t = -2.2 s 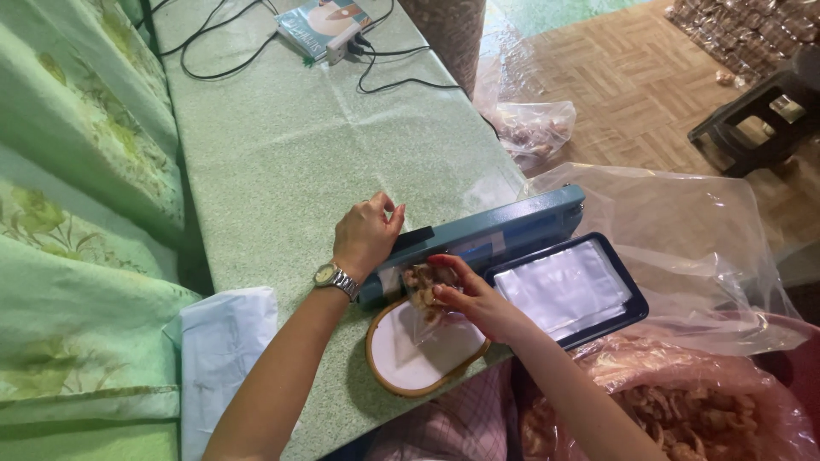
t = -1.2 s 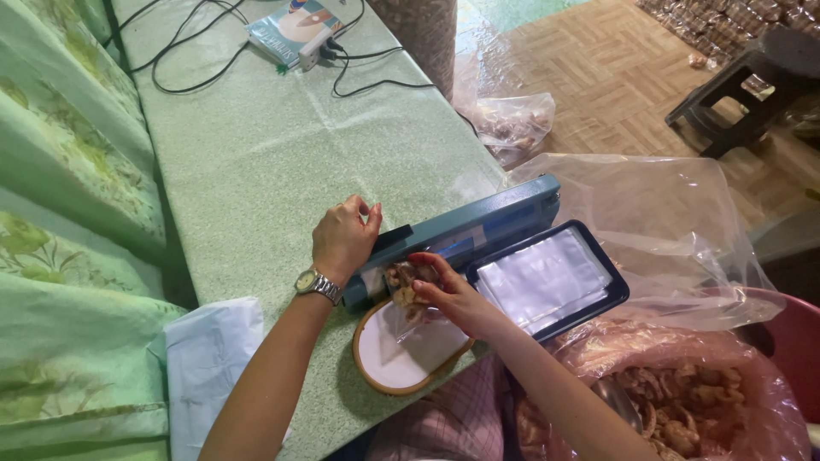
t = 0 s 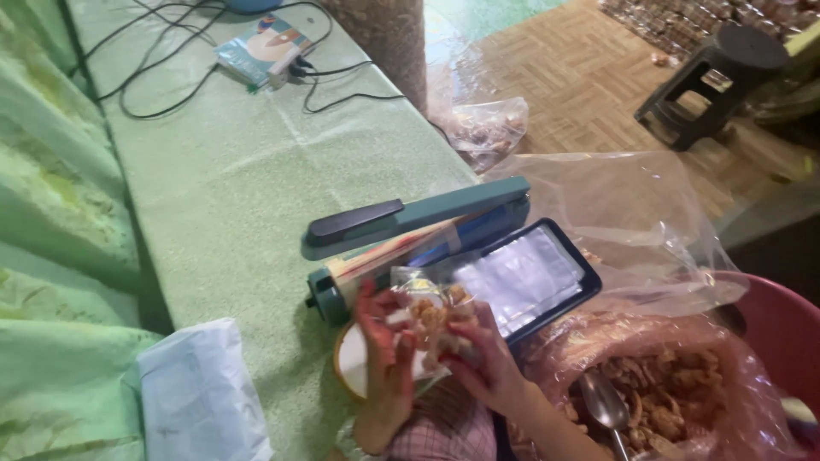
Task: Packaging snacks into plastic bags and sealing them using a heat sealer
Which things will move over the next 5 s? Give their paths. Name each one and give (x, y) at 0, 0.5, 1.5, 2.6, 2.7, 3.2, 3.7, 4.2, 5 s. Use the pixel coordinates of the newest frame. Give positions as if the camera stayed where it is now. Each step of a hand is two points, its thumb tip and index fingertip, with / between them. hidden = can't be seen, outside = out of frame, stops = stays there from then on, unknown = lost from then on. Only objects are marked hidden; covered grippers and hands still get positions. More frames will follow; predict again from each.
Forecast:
small clear snack bag: (432, 316) (719, 284) hidden hidden hidden hidden hidden hidden hidden
small clear snack bag: hidden hidden (520, 278) (538, 295) (566, 337) (508, 393) (516, 394) (519, 400) (531, 387)
metal scoop: (605, 403) (605, 403) (605, 403) (603, 406) (599, 404) (623, 405) (604, 413) (612, 424) (595, 428)
left hand: (402, 333)/(395, 305) (480, 330)/(479, 296) (481, 306)/(488, 295) (543, 291)/(536, 284) (564, 331)/(559, 320) (514, 380)/(516, 386) (518, 382)/(522, 383) (521, 403)/(518, 393) (525, 397)/(528, 393)
right hand: (448, 360)/(452, 328) (674, 304)/(723, 304) (501, 307)/(503, 309) (617, 446)/(623, 435) (601, 450)/(613, 441) (660, 451)/(656, 437) (635, 432)/(624, 428) (642, 436)/(632, 435) (634, 447)/(616, 451)

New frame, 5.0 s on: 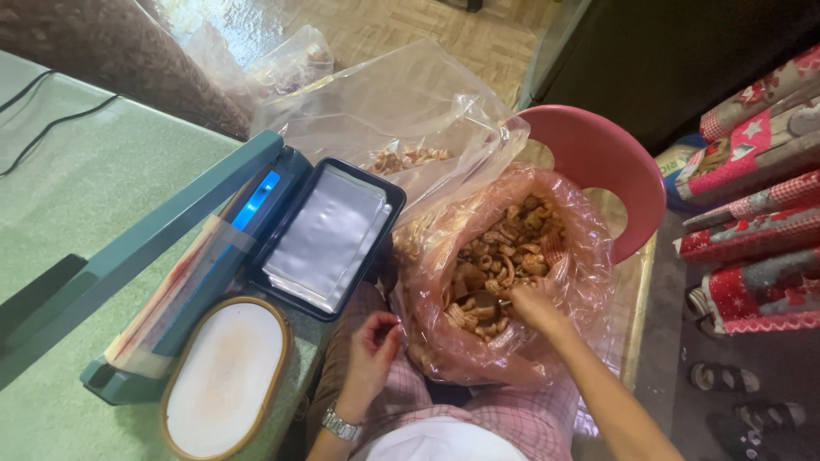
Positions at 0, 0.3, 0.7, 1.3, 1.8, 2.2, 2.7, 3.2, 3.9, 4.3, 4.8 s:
small clear snack bag: (400, 316) (397, 315) (403, 307) (479, 289) (483, 288) (479, 280) (493, 270) (495, 267) (515, 273) (516, 272) (505, 269)
metal scoop: (483, 305) (477, 304) (487, 294) (517, 279) (534, 289) (528, 291) (532, 282) (534, 274) (536, 273) (536, 270) (545, 268)
left hand: (399, 328)/(400, 323) (399, 325)/(402, 321) (407, 319)/(410, 315) (477, 321)/(493, 299) (467, 310)/(485, 282) (473, 275)/(474, 271) (487, 270)/(487, 265) (489, 258)/(488, 255) (504, 265)/(502, 261) (502, 268)/(499, 263) (495, 265)/(494, 260)
right hand: (514, 302)/(504, 313) (505, 301)/(505, 299) (517, 306)/(507, 293) (540, 306)/(535, 289) (554, 320)/(549, 306) (560, 324)/(556, 312) (562, 317)/(556, 303) (564, 309)/(561, 297) (577, 283)/(572, 291) (578, 272)/(574, 287) (601, 277)/(594, 294)

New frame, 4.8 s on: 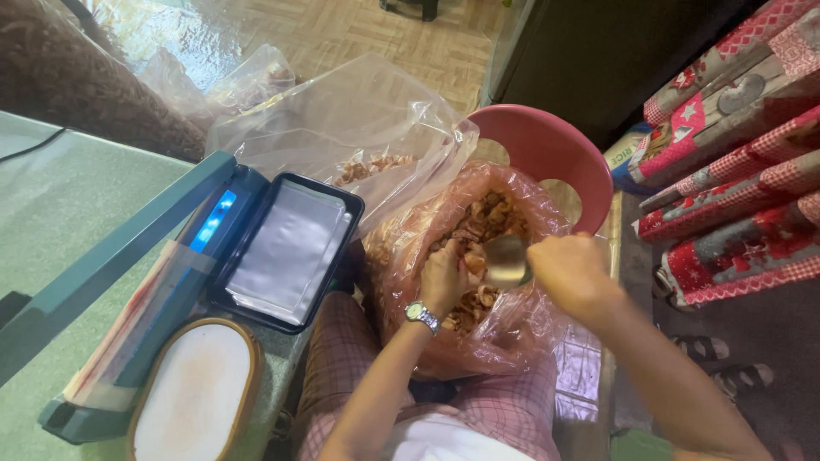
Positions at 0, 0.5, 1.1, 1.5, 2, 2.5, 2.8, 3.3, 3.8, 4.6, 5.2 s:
small clear snack bag: (471, 266) (468, 263) (462, 260) (461, 271) (444, 253) (405, 264) (395, 265) (401, 269) (420, 283) (424, 294) (411, 282)
metal scoop: (506, 261) (458, 298) (454, 303) stops
golden fried snack piece: hidden hidden hidden hidden hidden hidden hidden (459, 242) (456, 262) hidden hidden
left hand: (462, 264)/(460, 259) (460, 261)/(460, 257) (471, 258)/(458, 221) (457, 308)/(473, 277) (460, 301)/(443, 242) (426, 303)/(412, 266) (415, 301)/(399, 268) (419, 314)/(403, 266) (427, 329)/(418, 276) (430, 321)/(437, 279) (408, 311)/(425, 268)
right hand: (556, 264)/(552, 281) (488, 321)/(482, 308) (479, 272)/(483, 272) (468, 232)/(471, 237) (485, 222)/(478, 207) (493, 267)/(489, 259) (464, 258)/(460, 250) (462, 252)/(454, 243) (473, 261)/(461, 265) (436, 296)/(434, 290) (431, 259)/(442, 262)

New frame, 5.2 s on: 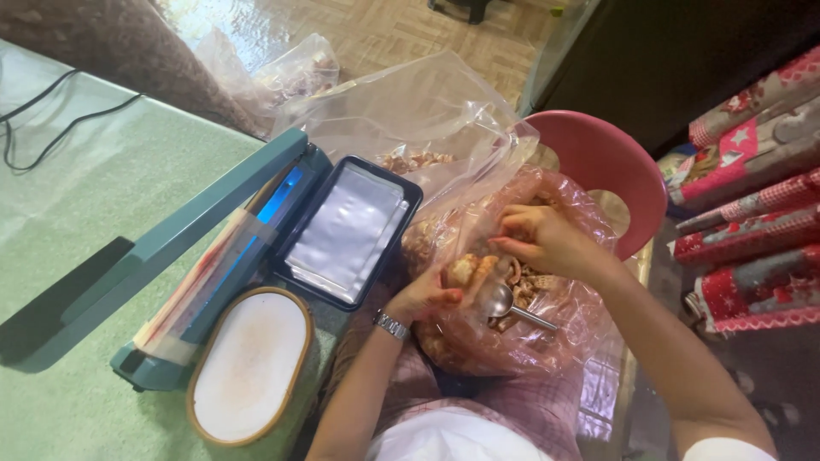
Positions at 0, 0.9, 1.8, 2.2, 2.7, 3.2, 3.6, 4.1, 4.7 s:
teal heat sealer with lever arm: (169, 230) (169, 230) (169, 230) (169, 230) (169, 230) (169, 230) (169, 230) (228, 236) (235, 227)
small clear snack bag: (470, 270) (304, 292) (148, 381) (181, 414) (226, 338) (233, 320) (214, 329) (237, 321) (234, 322)
left hand: (466, 297)/(481, 259) (351, 301)/(273, 250) (148, 360)/(148, 350) (161, 384)/(153, 408) (188, 305)/(169, 314) (179, 301)/(176, 293) (173, 312)/(187, 301) (181, 303)/(196, 284) (186, 272)/(200, 263)
right hand: (494, 249)/(503, 254) (357, 288)/(340, 238) (217, 317)/(202, 305) (247, 319)/(258, 314) (214, 273)/(218, 267) (227, 246)/(226, 243) (183, 278)/(177, 276) (93, 288)/(70, 260) (109, 288)/(101, 275)

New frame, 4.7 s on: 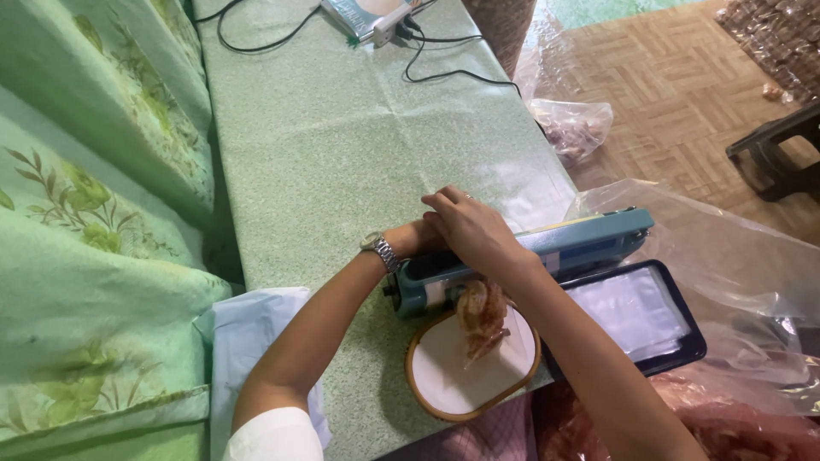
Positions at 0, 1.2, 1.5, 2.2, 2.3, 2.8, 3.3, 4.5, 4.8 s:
small clear snack bag: (480, 316) (480, 316) (480, 313) (481, 315) (481, 315) (479, 310) (477, 307) outside hidden
left hand: (449, 236)/(459, 237) (443, 217)/(439, 216) (447, 217)/(441, 223) (449, 218)/(437, 214) (449, 217)/(438, 216) (452, 213)/(442, 218) (475, 207)/(458, 207) (622, 369)/(623, 337) (575, 328)/(587, 325)
right hand: (429, 218)/(429, 203) (524, 276)/(513, 277) (488, 291)/(483, 289) (476, 299)/(474, 296) (478, 297)/(474, 294) (480, 291)/(477, 287) (474, 299)/(474, 286) (809, 357)/outside (617, 355)/(625, 343)

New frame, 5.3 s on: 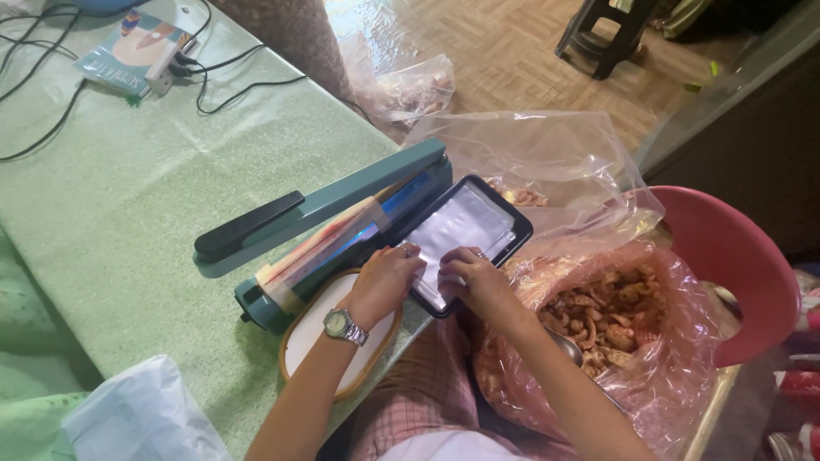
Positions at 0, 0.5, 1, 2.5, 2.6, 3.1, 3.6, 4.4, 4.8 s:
small clear snack bag: (455, 241) (455, 243) (545, 318) (506, 338) (508, 339) (506, 338) (538, 335) (590, 332) (603, 328)
metal scoop: (564, 348) (564, 348) (552, 353) (568, 353) (564, 360) (555, 358) (589, 340) (631, 345) (640, 333)
left hand: (415, 276)/(421, 273) (426, 257)/(427, 262) (540, 328)/(538, 322) (490, 349)/(492, 343) (488, 348)/(492, 342) (494, 347)/(492, 343) (533, 337)/(539, 335) (585, 319)/(587, 317) (594, 323)/(595, 319)
right hand: (441, 288)/(440, 278) (463, 256)/(461, 256) (579, 365)/(586, 358) (587, 346)/(577, 341) (579, 346)/(576, 343) (583, 374)/(577, 355) (608, 376)/(599, 354) (664, 377)/(658, 362) (669, 349)/(668, 365)

